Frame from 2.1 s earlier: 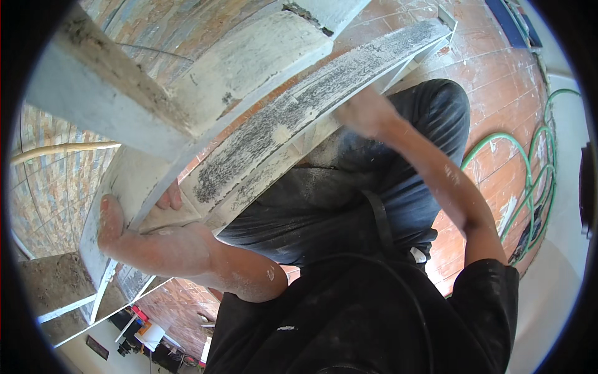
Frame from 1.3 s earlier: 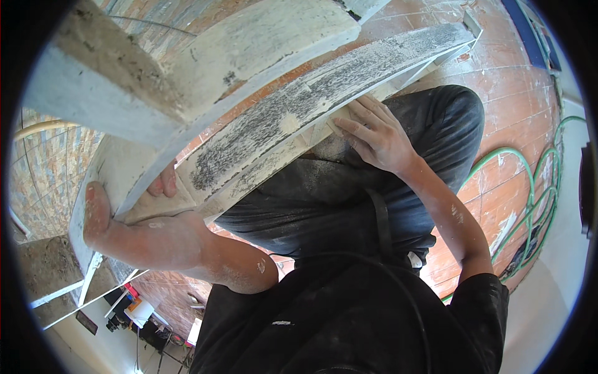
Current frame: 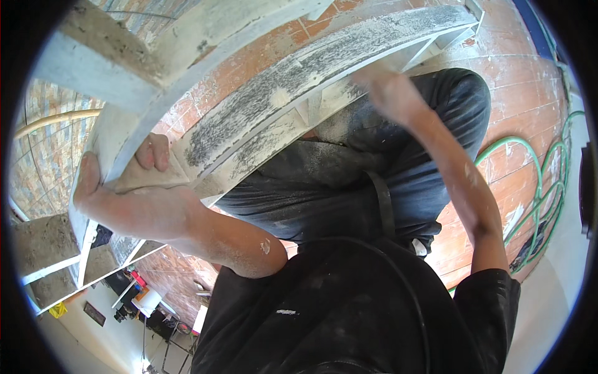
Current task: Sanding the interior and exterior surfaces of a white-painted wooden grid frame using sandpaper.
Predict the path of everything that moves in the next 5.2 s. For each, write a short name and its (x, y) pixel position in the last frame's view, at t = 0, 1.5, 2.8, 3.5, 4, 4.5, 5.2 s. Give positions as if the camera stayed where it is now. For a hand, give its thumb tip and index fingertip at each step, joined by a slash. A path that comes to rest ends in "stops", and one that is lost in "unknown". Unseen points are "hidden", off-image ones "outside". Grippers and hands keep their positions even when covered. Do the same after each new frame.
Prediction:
white-painted grid frame: (224, 131) (213, 134) (218, 137) (215, 140) (219, 143) (220, 136) (215, 136)
folded brown sandpaper: (363, 77) (328, 100) (336, 100) (342, 89) (322, 120) (325, 117) (323, 108)
left hand: (80, 172)/(120, 143) (81, 153)/(111, 131) (79, 167)/(114, 144) (80, 168)/(113, 133) (81, 183)/(115, 151) (79, 172)/(114, 137) (78, 169)/(113, 138)
right hand: (372, 89)/(353, 78) (344, 122)/(328, 111) (339, 113)/(326, 93) (342, 98)/(337, 89) (323, 89)/(316, 100) (316, 98)/(302, 93) (330, 121)/(321, 93)

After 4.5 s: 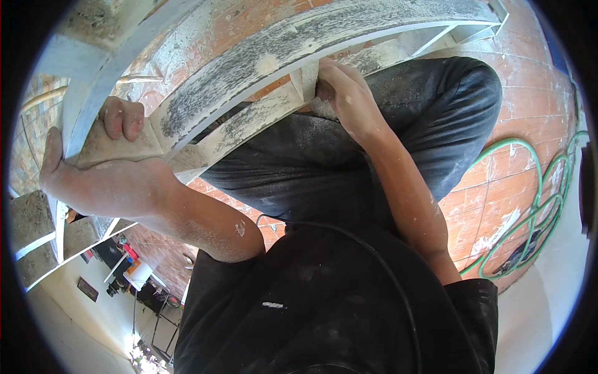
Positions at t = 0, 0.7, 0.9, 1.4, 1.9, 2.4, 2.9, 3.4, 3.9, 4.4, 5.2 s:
white-painted grid frame: (201, 99) (196, 99) (202, 100) (200, 99) (203, 103) (199, 103) (199, 105) (199, 101) (197, 107) (200, 111) (202, 110)
folded brown sandpaper: (323, 89) (322, 78) (324, 84) (338, 65) (325, 78) (321, 70) (322, 68) (321, 75) (321, 75) (322, 88) (322, 92)
left hand: (53, 142)/(89, 102) (51, 139)/(89, 104) (51, 144)/(92, 107) (51, 148)/(92, 105) (55, 146)/(95, 106) (55, 139)/(91, 108) (54, 144)/(95, 103) (52, 141)/(89, 108) (52, 152)/(92, 124) (57, 146)/(95, 115) (55, 146)/(90, 115)
right hand: (315, 67)/(300, 62) (328, 93)/(321, 63) (328, 93)/(315, 66) (363, 57)/(344, 45) (334, 68)/(319, 67) (322, 79)/(312, 63) (317, 73)/(308, 58) (322, 64)/(316, 50) (323, 73)/(314, 64) (327, 94)/(323, 73) (333, 106)/(330, 84)

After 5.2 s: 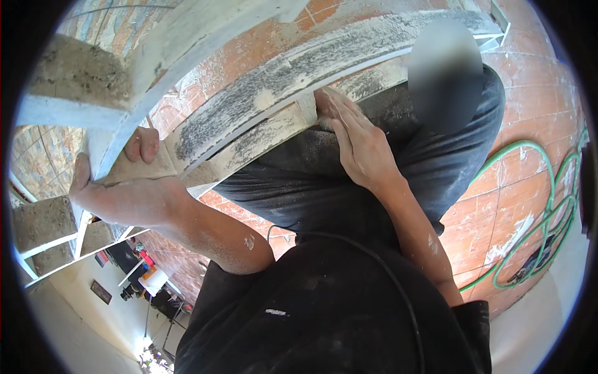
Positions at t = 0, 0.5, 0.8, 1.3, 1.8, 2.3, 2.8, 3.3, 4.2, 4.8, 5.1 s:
white-painted grid frame: (207, 129) (209, 126) (209, 126) (196, 114) (194, 115) (194, 119) (199, 115) (201, 128) (201, 117) stops
folded brown sandpaper: (323, 105) (323, 100) (327, 106) (444, 122) (445, 116) (355, 85) (341, 93) (334, 96) (339, 105) (333, 82) (334, 79)
left hand: (76, 160)/(108, 135) (77, 162)/(112, 131) (76, 162)/(109, 133) (62, 134)/(99, 118) (63, 127)/(99, 111) (60, 140)/(99, 119) (72, 141)/(103, 117) (72, 155)/(105, 129) (71, 137)/(106, 106) (66, 140)/(101, 106) (71, 144)/(99, 117)
right hand: (334, 118)/(330, 96) (332, 117)/(326, 94) (334, 128)/(331, 107) (481, 140)/(468, 125) (467, 125)/(460, 114) (361, 96)/(360, 73) (350, 112)/(343, 85) (331, 115)/(324, 90) (339, 104)/(322, 83) (337, 102)/(320, 77) (339, 98)/(322, 75)

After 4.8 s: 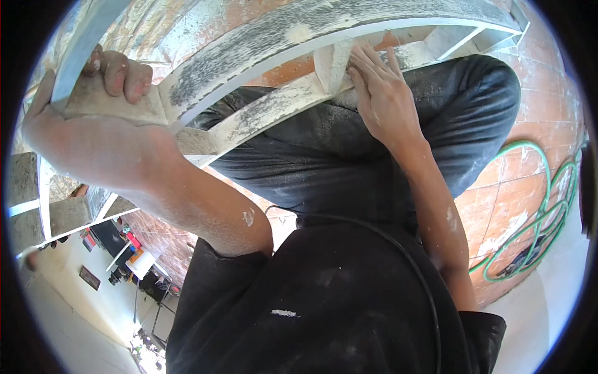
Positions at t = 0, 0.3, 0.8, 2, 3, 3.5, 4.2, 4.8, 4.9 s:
white-painted grid frame: (210, 73) (213, 69) (214, 79) (214, 67) (211, 66) (216, 66) (216, 83) stops
folded brown sandpaper: (361, 58) (361, 56) (371, 72) (349, 60) (347, 72) (429, 60) (396, 106) (385, 98) (385, 92)
left hand: (44, 91)/(93, 49) (49, 96)/(89, 61) (48, 102)/(94, 59) unknown
right hand: (362, 80)/(347, 51) (364, 76)/(349, 49) (378, 87)/(373, 68) (344, 100)/(341, 69) (346, 97)/(346, 86) (383, 75)/(392, 59) (387, 81)/(389, 81) (376, 101)/(368, 59) (378, 90)/(371, 56)

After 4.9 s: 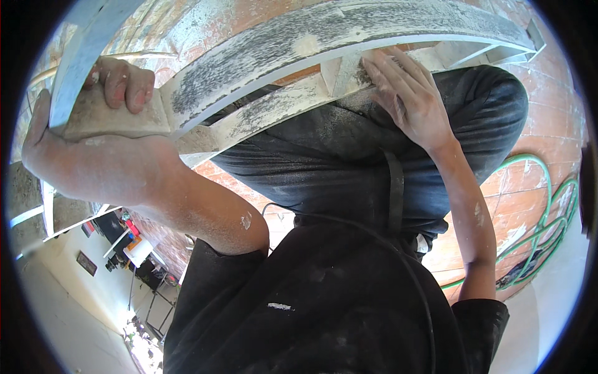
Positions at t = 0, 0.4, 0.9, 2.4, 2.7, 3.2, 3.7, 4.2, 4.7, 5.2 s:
white-painted grid frame: (213, 81) (217, 82) (216, 76) (215, 77) (213, 72) (213, 78) (212, 77) (213, 75) (205, 82) (193, 81)
folded brown sandpaper: (389, 93) (388, 63) (363, 68) (346, 62) (347, 62) (345, 72) (349, 80) (354, 88) (428, 127) (496, 130)
left hand: (45, 112)/(93, 69) (43, 117)/(93, 62) (46, 106)/(95, 68) (40, 110)/(90, 77) (46, 100)/(87, 72) (43, 105)/(89, 72) stops
right hand: (382, 91)/(376, 56) (385, 82)/(385, 58) (357, 82)/(349, 54) (352, 83)/(342, 55) (350, 80)/(340, 50) (348, 87)/(346, 58) (349, 102)/(348, 70) (352, 103)/(352, 70) (439, 143)/(425, 108) (510, 155)/(495, 128)

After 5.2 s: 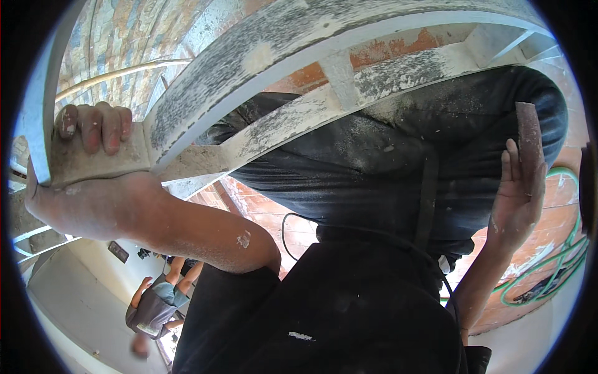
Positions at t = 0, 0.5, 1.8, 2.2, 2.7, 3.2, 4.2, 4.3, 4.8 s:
white-painted grid frame: (187, 105) (199, 108) (212, 103) (218, 109) (210, 111) (214, 113) (224, 116) stops
folded brown sandpaper: (530, 142) (478, 76) (442, 55) (446, 73) (444, 60) (426, 70) (430, 77) (458, 53) (445, 78)
left hand: (35, 165)/(72, 125) (42, 163)/(82, 118) (48, 155)/(86, 107) (47, 166)/(79, 110) (50, 184)/(84, 132) (48, 180)/(87, 134) (58, 177)/(93, 140) (57, 178)/(89, 142) (57, 166)/(89, 136)
right hand: (544, 172)/(529, 139) (486, 100)/(475, 61) (443, 78)/(436, 61) (443, 89)/(445, 57) (438, 75)/(446, 48) (415, 86)/(424, 52) (426, 90)/(430, 70) (445, 47)/(448, 54) (436, 94)/(445, 56)

